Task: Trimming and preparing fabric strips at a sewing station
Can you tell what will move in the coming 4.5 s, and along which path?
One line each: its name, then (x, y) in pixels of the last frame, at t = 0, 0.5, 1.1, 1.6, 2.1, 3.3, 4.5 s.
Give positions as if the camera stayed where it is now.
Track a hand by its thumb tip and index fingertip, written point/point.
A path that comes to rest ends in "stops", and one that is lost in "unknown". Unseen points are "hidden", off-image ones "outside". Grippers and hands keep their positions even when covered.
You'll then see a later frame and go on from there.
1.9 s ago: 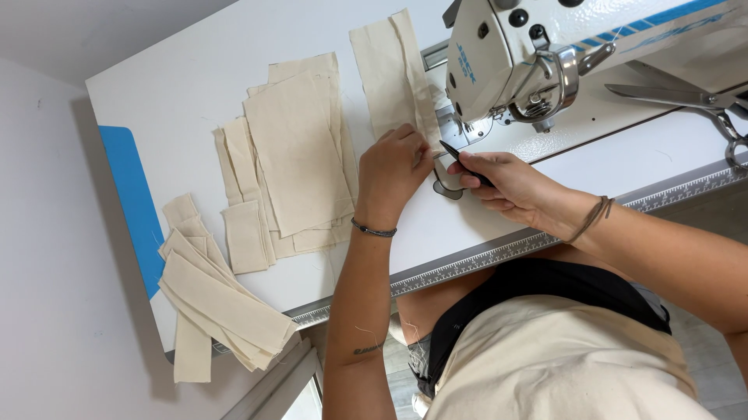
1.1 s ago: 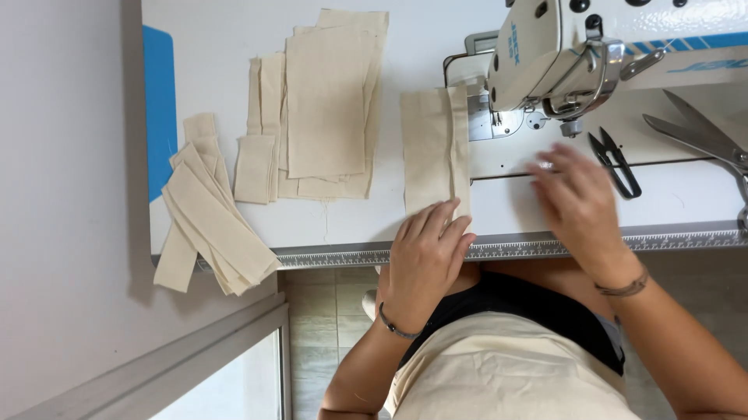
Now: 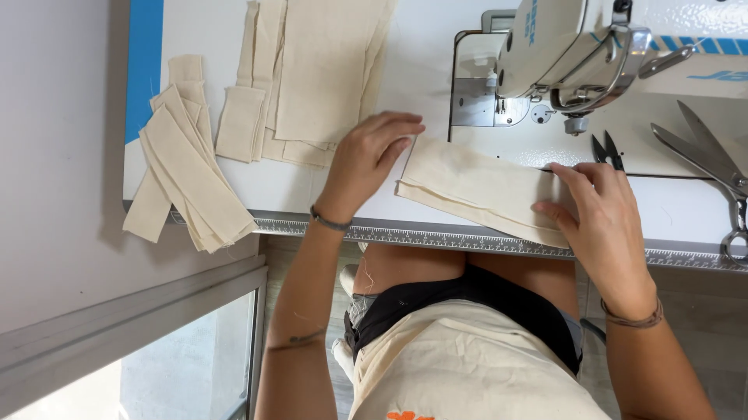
cream fabric strip with folded edge: (485, 194) (484, 202) (477, 169) (480, 189) (465, 202) stops
left hand: (409, 139)/(421, 132) (435, 166)/(431, 155) (463, 202)/(448, 182) (456, 202)/(474, 166) (459, 177)/(473, 154) (475, 179)/(468, 152) (471, 178)/(470, 145)
right hand: (540, 203)/(556, 165) (553, 209)/(562, 204) (534, 238)/(531, 222) (516, 240)/(498, 218) (474, 189)/(472, 157) (470, 200)/(471, 158) (468, 197)/(472, 148)

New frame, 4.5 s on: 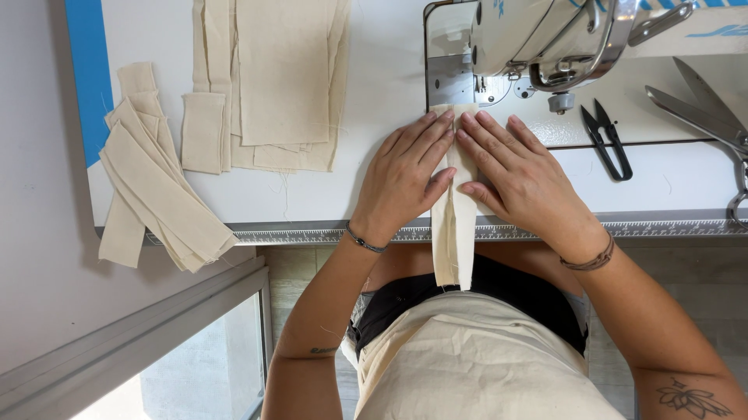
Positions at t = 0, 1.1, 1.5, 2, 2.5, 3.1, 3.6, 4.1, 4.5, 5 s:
cream fabric strip with folded edge: (453, 196) (455, 196) (453, 200) (457, 180) (437, 208) (441, 207) (455, 180) (458, 178) (460, 176) (464, 172)
left hand: (459, 166)/(454, 131) (459, 168)/(469, 127) (456, 171)/(467, 129) (461, 149)/(471, 108) (441, 182)/(451, 139) (443, 178)/(453, 135) (461, 148)/(470, 106) (467, 151)/(469, 104) (467, 146)/(475, 101) (468, 142)/(473, 98)
right hand: (457, 188)/(456, 134) (474, 152)/(485, 106) (455, 154)/(480, 105) (467, 127)/(502, 71) (462, 135)/(460, 106) (493, 109)/(513, 81) (470, 142)/(469, 113) (470, 142)/(469, 110) (473, 137)/(473, 106) (476, 135)/(473, 106)

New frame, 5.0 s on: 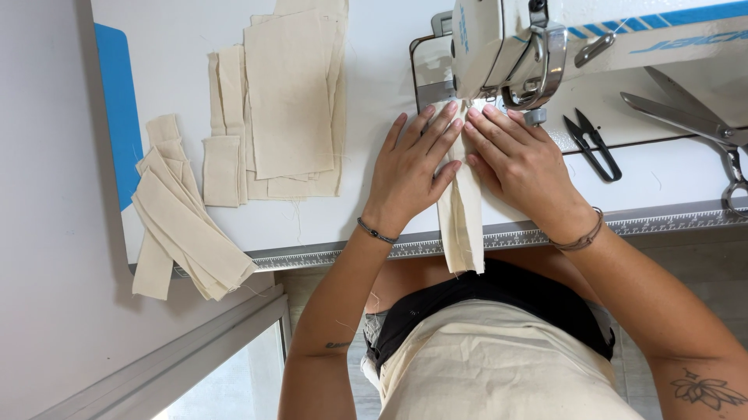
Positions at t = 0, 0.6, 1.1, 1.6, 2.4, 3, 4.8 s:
left hand: (462, 159)/(462, 119) (462, 159)/(463, 118) (463, 224)/(460, 197) (457, 257)/(462, 234) (457, 263)/(458, 258) (479, 187)/(477, 167) (485, 157)/(475, 116)
right hand: (467, 153)/(462, 127) (470, 152)/(463, 123) (471, 222)/(462, 197) (477, 255)/(466, 234) (488, 265)/(479, 259) (485, 263)/(477, 259) (704, 137)/outside

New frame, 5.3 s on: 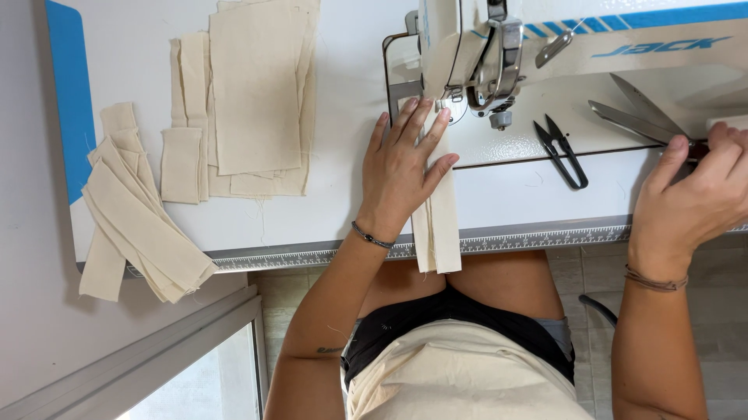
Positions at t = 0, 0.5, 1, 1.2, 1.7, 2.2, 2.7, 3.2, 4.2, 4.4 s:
cream fabric strip with folded edge: (437, 189) (439, 189) (436, 183) (432, 174) (428, 167) (427, 163) (426, 153) (426, 143) (426, 117) (428, 110)
left hand: (457, 153)/(448, 112) (459, 159)/(450, 115) (463, 160)/(454, 123) (456, 196)/(452, 168) (448, 223)/(447, 189) (444, 217)/(444, 183) (443, 206)/(444, 173) (441, 197)/(442, 162) (439, 170)/(439, 135) (438, 166)/(438, 131)
right hand: (686, 134)/(721, 126) (679, 135)/(727, 120) (458, 247)/(456, 242) (455, 243)/(455, 244) (453, 249)/(452, 249) (451, 248)/(448, 246) (449, 243)/(444, 236) (452, 236)/(445, 226) (453, 203)/(447, 197) (452, 196)/(446, 192)

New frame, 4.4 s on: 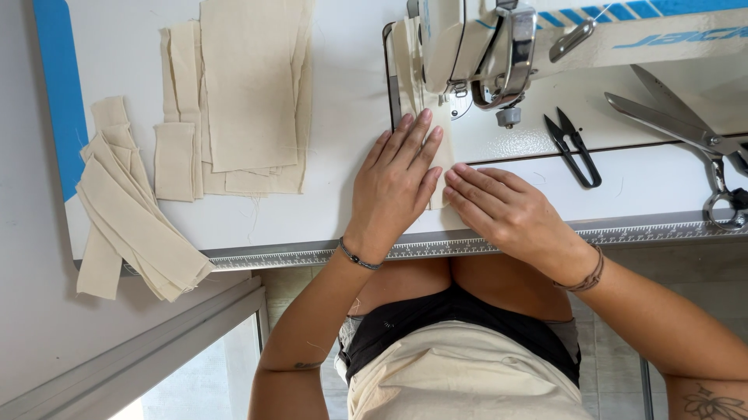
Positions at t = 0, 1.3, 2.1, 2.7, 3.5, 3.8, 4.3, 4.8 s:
cream fabric strip with folded edge: (430, 107) (415, 75) (410, 53) (409, 47) (406, 35) stops
left hand: (441, 165)/(441, 128) (434, 130)/(435, 94) (430, 147)/(437, 128) (445, 142)/(436, 111) (442, 134)/(434, 100) (442, 131)/(432, 99) (443, 129)/(431, 100) (443, 129)/(436, 96)
right hand: (455, 199)/(448, 194) (451, 159)/(444, 155) (453, 151)/(441, 129) (446, 163)/(438, 129) (606, 126)/(637, 93) unknown

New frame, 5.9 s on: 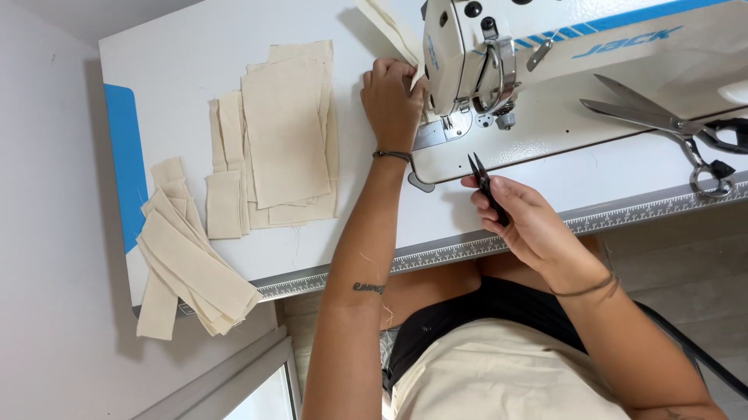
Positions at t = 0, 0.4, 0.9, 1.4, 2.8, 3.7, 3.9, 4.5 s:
cream fabric strip with folded edge: (403, 44) (347, 54) (328, 68) (321, 65) (422, 256) (432, 255) (441, 261) (440, 262)
black thread snips: (487, 190) (435, 151) (412, 123) (417, 142) (488, 175) (514, 226) (509, 239) (497, 241)
left hand: (419, 79)/(409, 80) (357, 64)/(343, 69) (344, 75)/(335, 77) (337, 71)/(330, 82) (428, 262)/(410, 266) (453, 249)/(456, 247) (464, 252)/(465, 246) (465, 250)/(464, 247)
right hand: (494, 181)/(467, 186) (442, 140)/(416, 153) (418, 115)/(403, 126) (422, 144)/(413, 148) (446, 220)/(449, 217) (520, 234)/(510, 234) (516, 250)/(517, 249) (502, 253)/(504, 246)

